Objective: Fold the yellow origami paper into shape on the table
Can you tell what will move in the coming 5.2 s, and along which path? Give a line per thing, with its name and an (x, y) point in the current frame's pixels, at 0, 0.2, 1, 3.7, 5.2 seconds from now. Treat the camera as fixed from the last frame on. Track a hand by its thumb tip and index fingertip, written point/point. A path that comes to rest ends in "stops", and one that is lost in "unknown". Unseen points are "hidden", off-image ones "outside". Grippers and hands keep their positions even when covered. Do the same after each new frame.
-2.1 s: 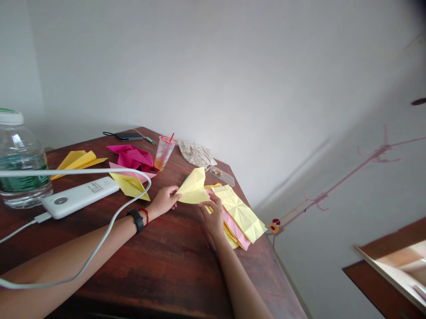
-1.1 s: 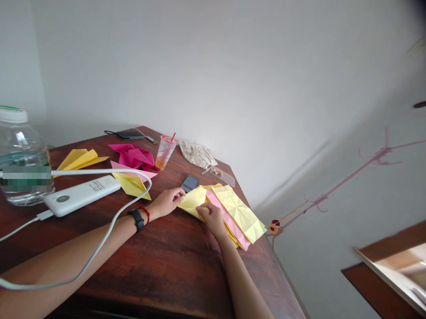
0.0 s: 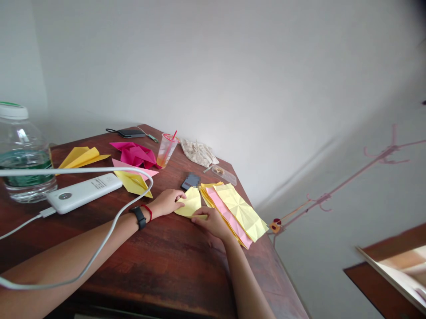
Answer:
left hand: (183, 205)/(186, 201) (182, 208)/(186, 202) (190, 207)/(186, 211) (175, 211)/(173, 209) (186, 212)/(185, 214)
right hand: (193, 220)/(192, 218) (193, 220)/(191, 218) (195, 211)/(189, 213) stops

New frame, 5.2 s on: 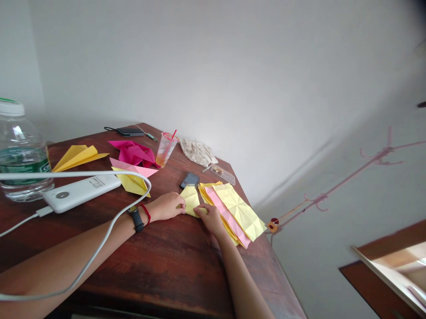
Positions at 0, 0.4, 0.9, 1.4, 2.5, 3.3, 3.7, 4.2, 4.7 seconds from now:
folded pale yellow origami paper: (190, 200) (191, 211) (184, 210) (181, 208) (185, 208) (183, 206) (184, 207) (185, 207) (189, 207)
left hand: (185, 211)/(184, 214) (191, 227)/(186, 230) (192, 217)/(186, 221) (195, 210)/(190, 215) (180, 218)/(181, 199) (179, 235)/(186, 230) (182, 240)/(187, 234) (187, 229)/(188, 234) (185, 226)/(188, 230)
right hand: (195, 209)/(194, 212) (194, 212)/(194, 214) (200, 204)/(199, 205) (192, 213)/(187, 201) (186, 218)/(184, 206) (188, 217)/(185, 205) (188, 215)/(185, 204) (196, 218)/(187, 201) (199, 211)/(190, 205)

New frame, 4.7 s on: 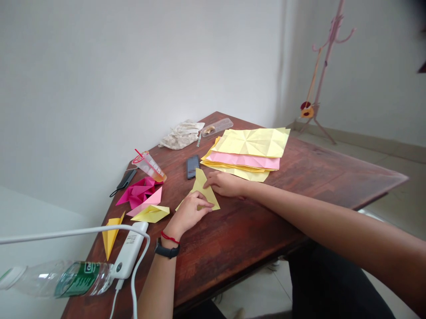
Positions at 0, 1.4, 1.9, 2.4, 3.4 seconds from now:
folded pale yellow origami paper: (202, 192) (202, 195) (202, 192) (204, 194) (200, 202)
left hand: (210, 208)/(216, 208) (220, 217)/(225, 206) (219, 216)/(225, 207) (215, 208)/(212, 211) (197, 196)/(196, 191)
right hand: (213, 186)/(202, 189) (209, 190)/(198, 169) (208, 185)/(194, 172) (214, 189)/(212, 189) (211, 202)/(213, 202)

